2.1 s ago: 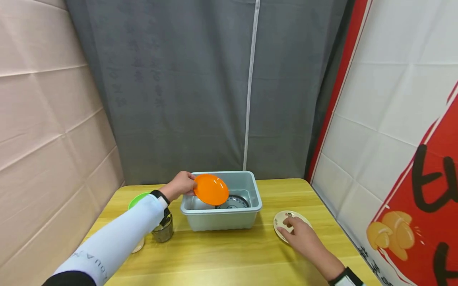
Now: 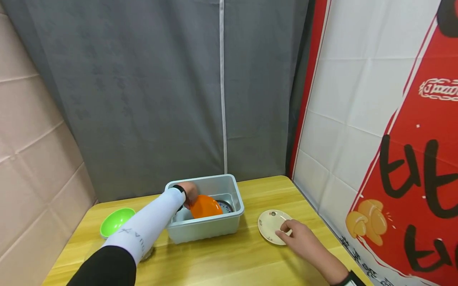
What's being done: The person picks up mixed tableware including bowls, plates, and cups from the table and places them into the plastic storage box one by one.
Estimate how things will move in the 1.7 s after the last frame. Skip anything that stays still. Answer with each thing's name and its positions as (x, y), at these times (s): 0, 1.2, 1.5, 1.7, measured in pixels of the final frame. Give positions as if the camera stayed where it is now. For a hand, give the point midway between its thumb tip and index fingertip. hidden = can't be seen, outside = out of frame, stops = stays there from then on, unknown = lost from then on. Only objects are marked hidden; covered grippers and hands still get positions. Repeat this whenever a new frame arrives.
left hand: (191, 206) (203, 206) stops

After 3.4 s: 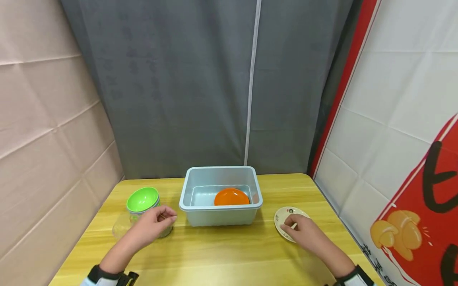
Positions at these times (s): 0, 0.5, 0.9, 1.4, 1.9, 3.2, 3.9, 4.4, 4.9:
cream floral plate: (291, 222) (291, 222) (291, 222) (291, 222) (294, 224) (296, 218) (294, 214) (275, 221) (253, 230)
left hand: (175, 220) (179, 237) (180, 237) (179, 237) (180, 239) (177, 236) (174, 229) (183, 227) (200, 227)
right hand: (283, 230) (283, 229) (288, 226) (308, 216) (307, 220) (313, 214) (311, 208) (292, 211) (270, 217)

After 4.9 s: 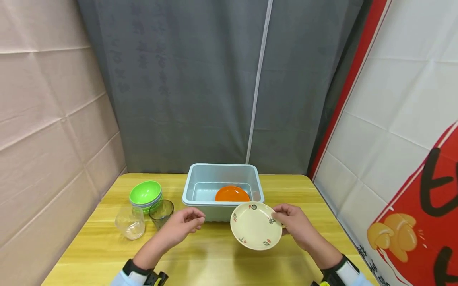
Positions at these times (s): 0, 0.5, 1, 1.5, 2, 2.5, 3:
cream floral plate: (256, 226) (240, 229) (232, 230) (231, 232) (227, 230) (214, 217) (208, 196)
left hand: (203, 221) (213, 222) (215, 223) (213, 226) (208, 226) (194, 213) (189, 192)
right hand: (271, 214) (255, 216) (248, 218) (247, 220) (253, 217) (264, 223) (267, 224)

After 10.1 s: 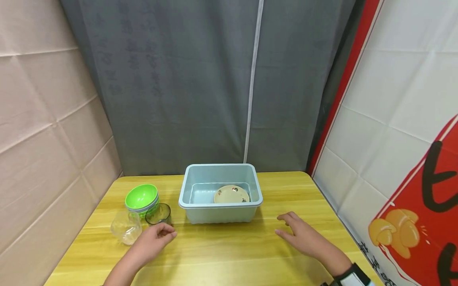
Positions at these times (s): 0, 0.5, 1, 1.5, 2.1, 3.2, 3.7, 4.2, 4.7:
clear cup: (127, 228) (127, 228) (127, 228) (127, 228) (125, 232) (153, 247) (195, 243) (222, 241) (231, 240)
left hand: (175, 235) (147, 226) (100, 214) (109, 220) (110, 225) (150, 232) (189, 232) (215, 231) (223, 230)
right hand: (276, 228) (276, 228) (276, 228) (276, 229) (276, 229) (269, 228) (256, 229) (238, 228) (238, 230)

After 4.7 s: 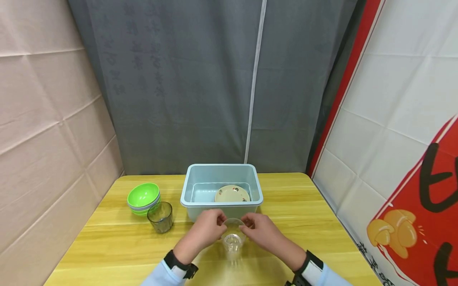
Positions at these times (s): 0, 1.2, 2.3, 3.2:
clear cup: (233, 236) (236, 237) (246, 235) (237, 202)
left hand: (224, 228) (227, 229) (208, 233) (192, 241)
right hand: (239, 228) (244, 229) (248, 224) (237, 189)

